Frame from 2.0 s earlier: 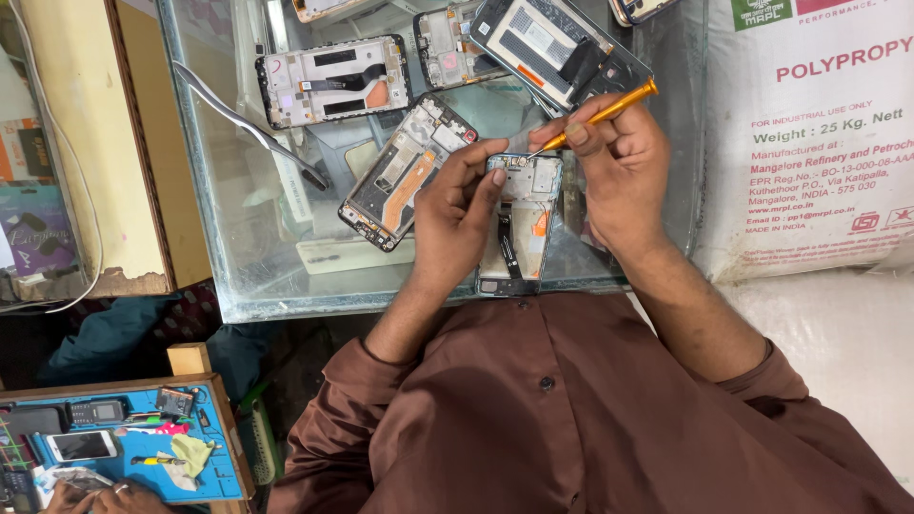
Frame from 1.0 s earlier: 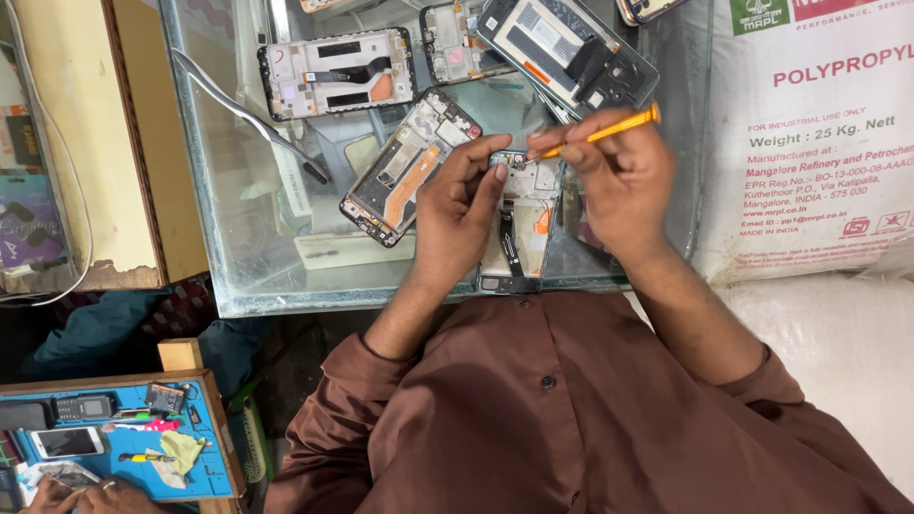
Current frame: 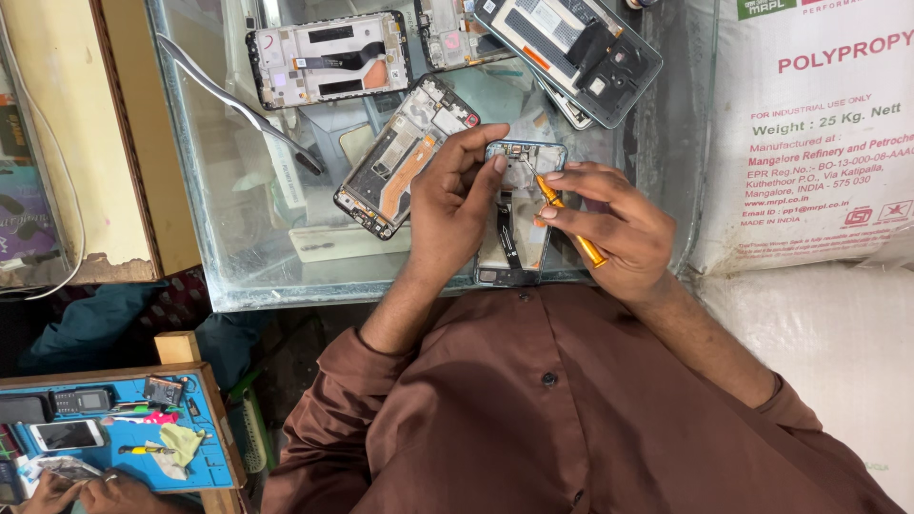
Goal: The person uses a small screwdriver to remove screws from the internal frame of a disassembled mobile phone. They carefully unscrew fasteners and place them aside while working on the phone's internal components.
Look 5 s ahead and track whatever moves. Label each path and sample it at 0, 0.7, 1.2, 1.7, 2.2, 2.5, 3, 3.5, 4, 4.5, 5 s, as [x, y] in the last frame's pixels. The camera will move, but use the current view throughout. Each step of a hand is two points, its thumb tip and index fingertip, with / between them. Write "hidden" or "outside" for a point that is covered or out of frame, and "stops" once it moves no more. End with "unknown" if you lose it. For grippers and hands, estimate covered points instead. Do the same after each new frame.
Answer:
orange precision screwdriver: [567, 216] [587, 202] [591, 200] [588, 202] [590, 205] [621, 177] [603, 174] [618, 161] [622, 145] [608, 150] [589, 159]
blue-edged phone frame with black ribbon cable: [518, 214] [516, 214] [519, 215] [520, 213] [523, 213] [520, 212] [522, 214] [521, 215] [531, 207] [537, 210] [533, 216]
left hand: [501, 164]/[500, 130] [502, 166]/[501, 130] [514, 172]/[507, 130] [513, 170]/[511, 156] [515, 172]/[509, 164] [514, 169]/[508, 162] [534, 182]/[521, 149] [521, 172]/[517, 158] stops
right hand: [543, 224]/[544, 209] [566, 205]/[573, 193] [574, 200]/[576, 190] [564, 205]/[573, 193] [566, 206]/[574, 194] [601, 180]/[611, 167] [584, 177]/[590, 164] [603, 161]/[610, 154] [607, 147]/[611, 137] [589, 151]/[592, 138] [565, 157]/[575, 146]

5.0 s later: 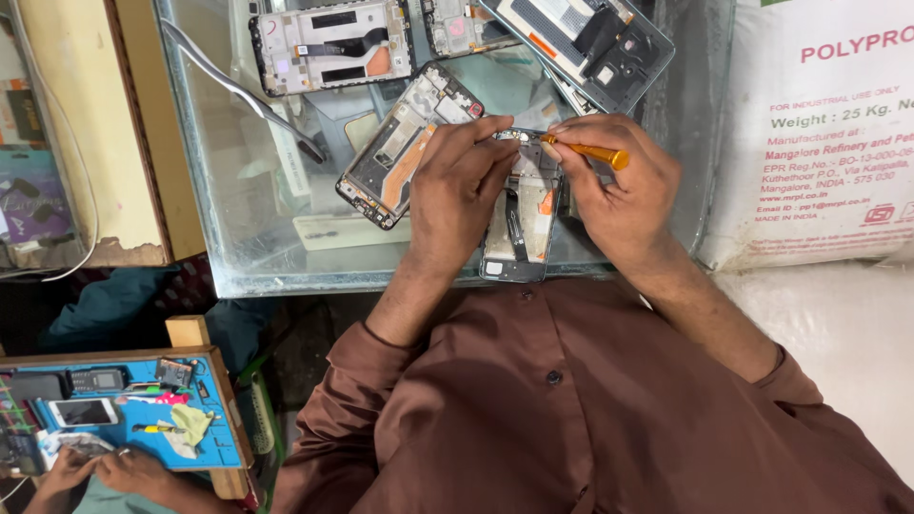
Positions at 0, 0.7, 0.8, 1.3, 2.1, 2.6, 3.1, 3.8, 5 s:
orange precision screwdriver: [578, 147] [581, 91] [581, 99] [575, 87] [580, 95] [584, 94] [584, 99] [609, 109] [632, 130]
blue-edged phone frame with black ribbon cable: [521, 206] [519, 209] [518, 208] [519, 208] [519, 206] [519, 206] [518, 207] [522, 204] [545, 203]
left hand: [513, 158]/[513, 143] [512, 165]/[511, 152] [513, 163]/[512, 151] [511, 163]/[508, 151] [511, 160]/[507, 150] [512, 160]/[508, 150] [513, 159]/[507, 151] [511, 161]/[510, 146] [530, 144]/[532, 142]
right hand: [554, 144]/[564, 133] [550, 93]/[564, 96] [551, 100]/[565, 103] [543, 91]/[558, 91] [555, 94]/[558, 97] [563, 92]/[564, 92] [562, 97]/[562, 100] [589, 107]/[589, 104] [613, 123]/[608, 122]

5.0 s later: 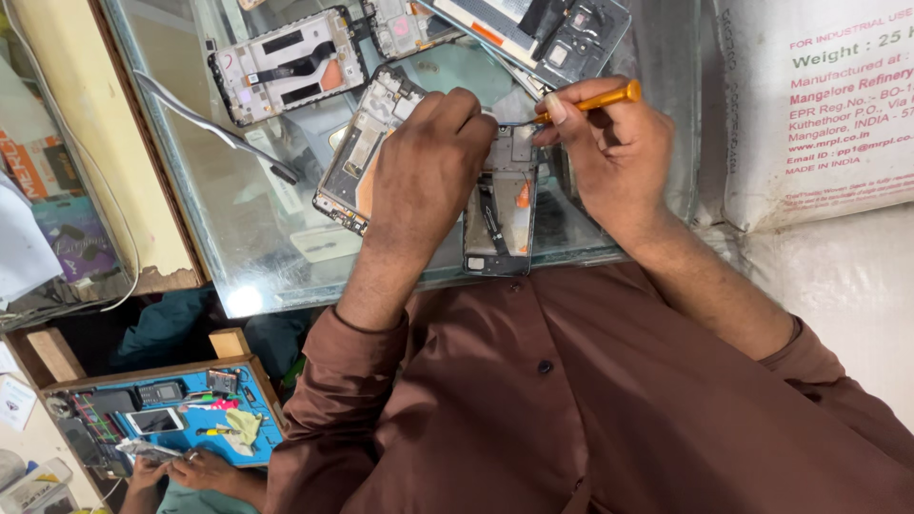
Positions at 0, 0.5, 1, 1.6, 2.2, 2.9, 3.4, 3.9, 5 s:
left hand: [481, 140]/[480, 137] [485, 136]/[481, 126] [480, 134]/[473, 126] [483, 142]/[475, 139] [481, 130]/[475, 133] [471, 119]/[461, 113] [483, 133]/[472, 134] [491, 122]/[470, 116] [469, 155]/[458, 152]

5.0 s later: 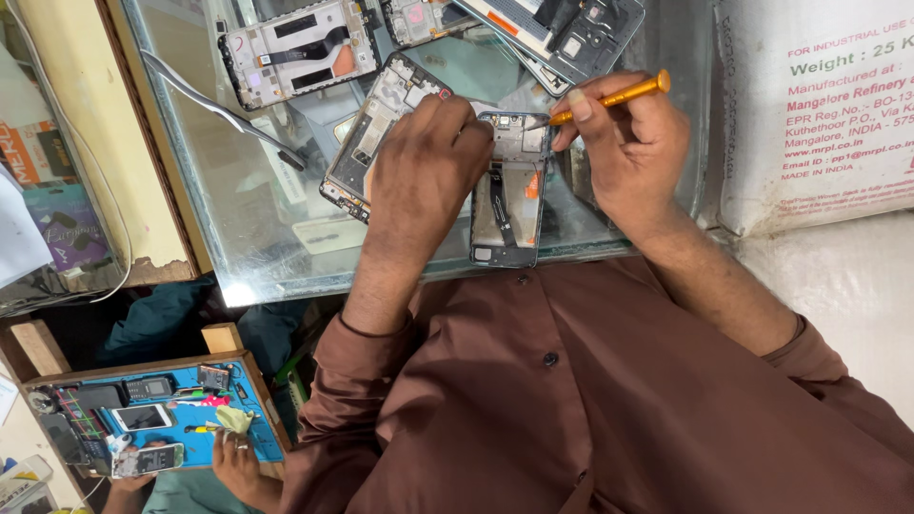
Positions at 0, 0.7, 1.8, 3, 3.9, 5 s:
orange precision screwdriver: [604, 103] [604, 99] [593, 98] [593, 95] [595, 94] [567, 119]
tiny black square phone component: hidden [461, 159] [442, 160] [456, 159] hidden hidden
left hand: [487, 146]/[476, 141] [436, 150]/[427, 127] [440, 172]/[436, 138] [440, 162]/[467, 147] [415, 172]/[422, 158] [263, 201]/[252, 200]
right hand: [579, 102]/[576, 102] [576, 98]/[578, 107] [568, 99]/[573, 107] [569, 93]/[574, 102] [573, 93]/[576, 102] [543, 116]/[545, 111]

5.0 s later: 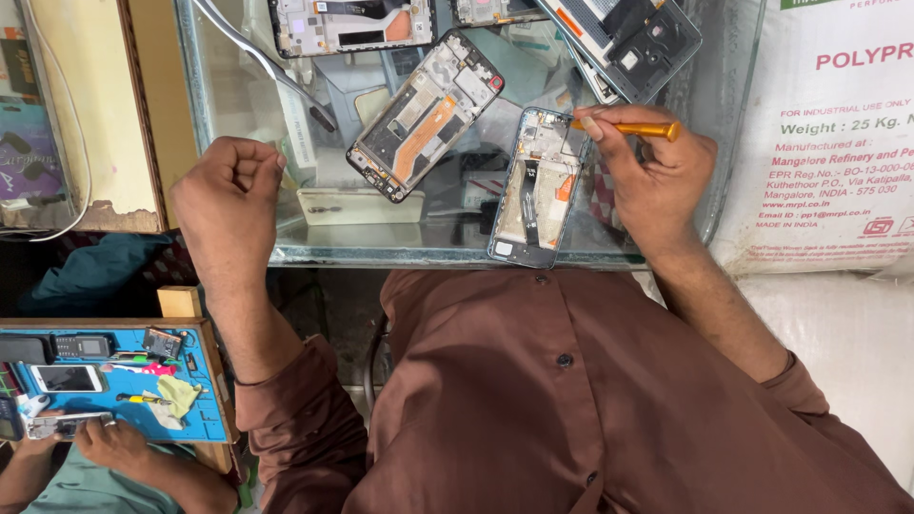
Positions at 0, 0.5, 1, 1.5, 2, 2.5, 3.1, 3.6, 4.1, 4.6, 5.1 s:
orange precision screwdriver: [618, 127] [621, 127] [610, 132] [600, 115] [604, 133] [605, 127] [596, 146] [614, 130] [612, 118] stops
left hand: [278, 159]/[266, 156] [262, 145]/[261, 156] [535, 188]/[522, 151] [538, 200]/[529, 163] [533, 195]/[525, 162] [528, 185]/[519, 151] stops
right hand: [596, 120]/[597, 115] [594, 120]/[598, 118] [583, 121]/[590, 124] [572, 115]/[580, 110] [579, 123]/[581, 122] [583, 118]/[586, 117] [566, 136]/[572, 131] [590, 117]/[590, 118] [584, 109]/[583, 109] [587, 106]/[586, 109] [590, 104]/[586, 102]

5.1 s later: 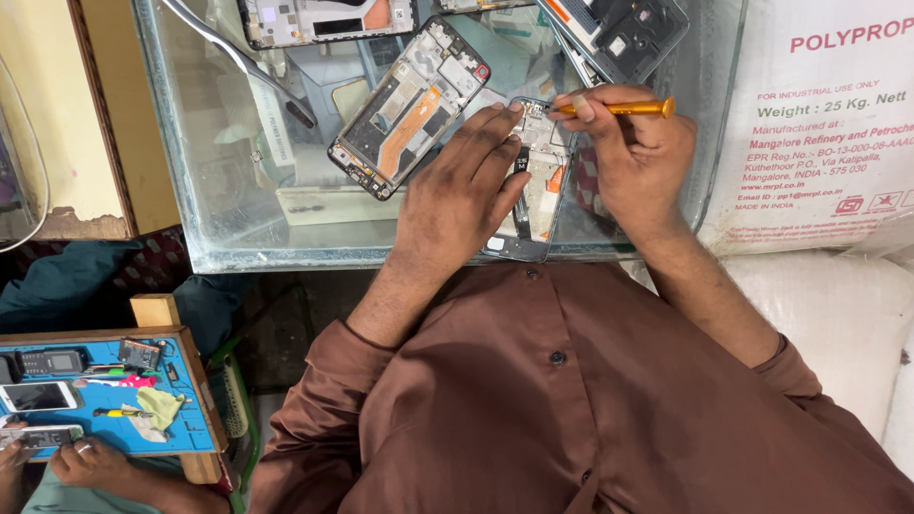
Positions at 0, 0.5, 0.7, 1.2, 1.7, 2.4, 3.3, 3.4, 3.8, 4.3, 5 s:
orange precision screwdriver: [610, 109] [612, 106] [606, 109] [602, 110] [640, 92] [646, 91] [604, 115] [604, 115] [606, 118] [613, 113] [627, 119]
left hand: [525, 179]/[514, 147] [525, 177]/[516, 147] [525, 178]/[516, 146] [526, 175]/[514, 147] [543, 122]/[536, 97] [514, 97]/[523, 87] [499, 188]/[500, 179] [517, 182]/[517, 175] [518, 181]/[516, 176] [518, 178]/[515, 173] [235, 161]/[224, 153]
right hand: [587, 101]/[580, 99] [590, 99]/[582, 99] [584, 102]/[577, 96] [585, 106]/[577, 101] [623, 82]/[612, 78] [625, 80]/[611, 76] [575, 107]/[576, 103] [575, 106]/[575, 105] [580, 107]/[580, 108] [590, 99]/[586, 101] [596, 109]/[598, 112]

